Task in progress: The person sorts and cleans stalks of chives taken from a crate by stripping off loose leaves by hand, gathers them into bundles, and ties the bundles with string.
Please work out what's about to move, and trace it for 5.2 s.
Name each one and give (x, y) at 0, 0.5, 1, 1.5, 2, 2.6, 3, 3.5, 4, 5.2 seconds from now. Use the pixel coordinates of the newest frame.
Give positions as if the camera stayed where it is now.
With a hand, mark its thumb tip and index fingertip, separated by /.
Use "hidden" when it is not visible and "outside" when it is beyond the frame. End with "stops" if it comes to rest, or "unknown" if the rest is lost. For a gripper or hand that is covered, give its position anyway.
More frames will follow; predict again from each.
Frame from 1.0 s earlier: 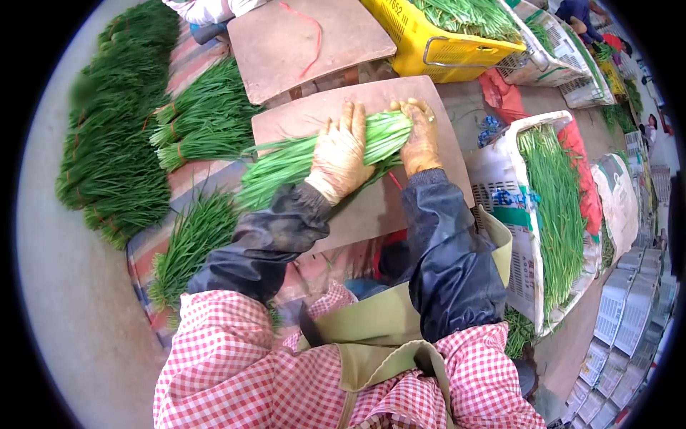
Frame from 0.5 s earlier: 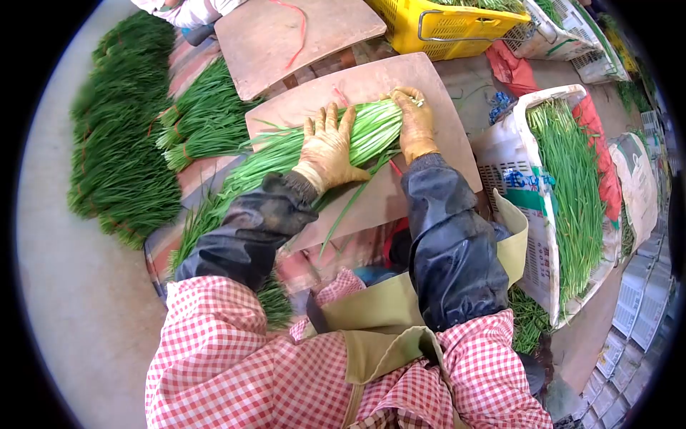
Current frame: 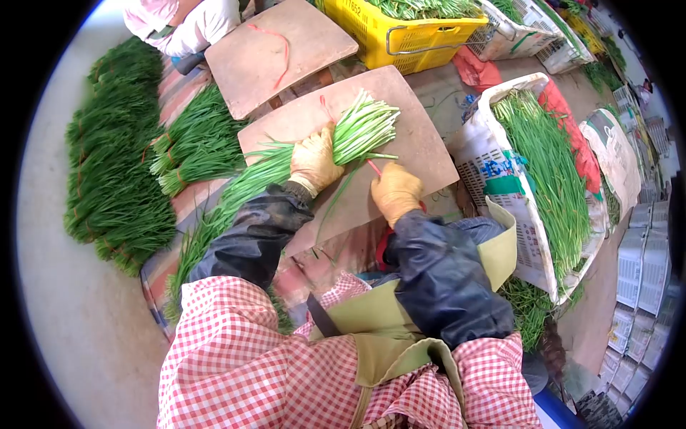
long bundle of cleaned chives with white ends: (300, 161) (310, 155) (333, 170) (429, 144) stops
left hand: (343, 160)/(329, 124) (351, 157)/(349, 119) (347, 157)/(334, 102) (547, 171)/(560, 159) (547, 241)/(556, 235) (647, 307)/(649, 299) (614, 354)/(618, 344) (611, 351)/(614, 342) (586, 249)/(595, 246) (567, 222)/(570, 211)
right hand: (382, 180)/(389, 176) (375, 179)/(375, 178) (523, 225)/(529, 214) (514, 317)/(513, 317) (506, 343)/(508, 343) (608, 349)/(605, 347) (619, 403)/(617, 398) (619, 398)/(618, 394) (575, 325)/(573, 326) (579, 295)/(575, 288)

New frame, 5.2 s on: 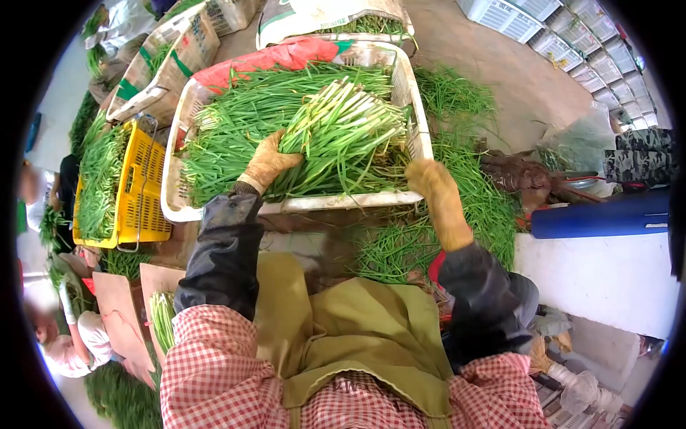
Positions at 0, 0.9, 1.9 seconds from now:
handful of untrimmed chives: (327, 134) (283, 193) (279, 160)
left hand: (303, 154)/(301, 134) (304, 214)/(282, 146) (270, 185)/(278, 160)
right hand: (422, 167)/(412, 166) (309, 144)/(278, 149) (263, 172)/(270, 147)

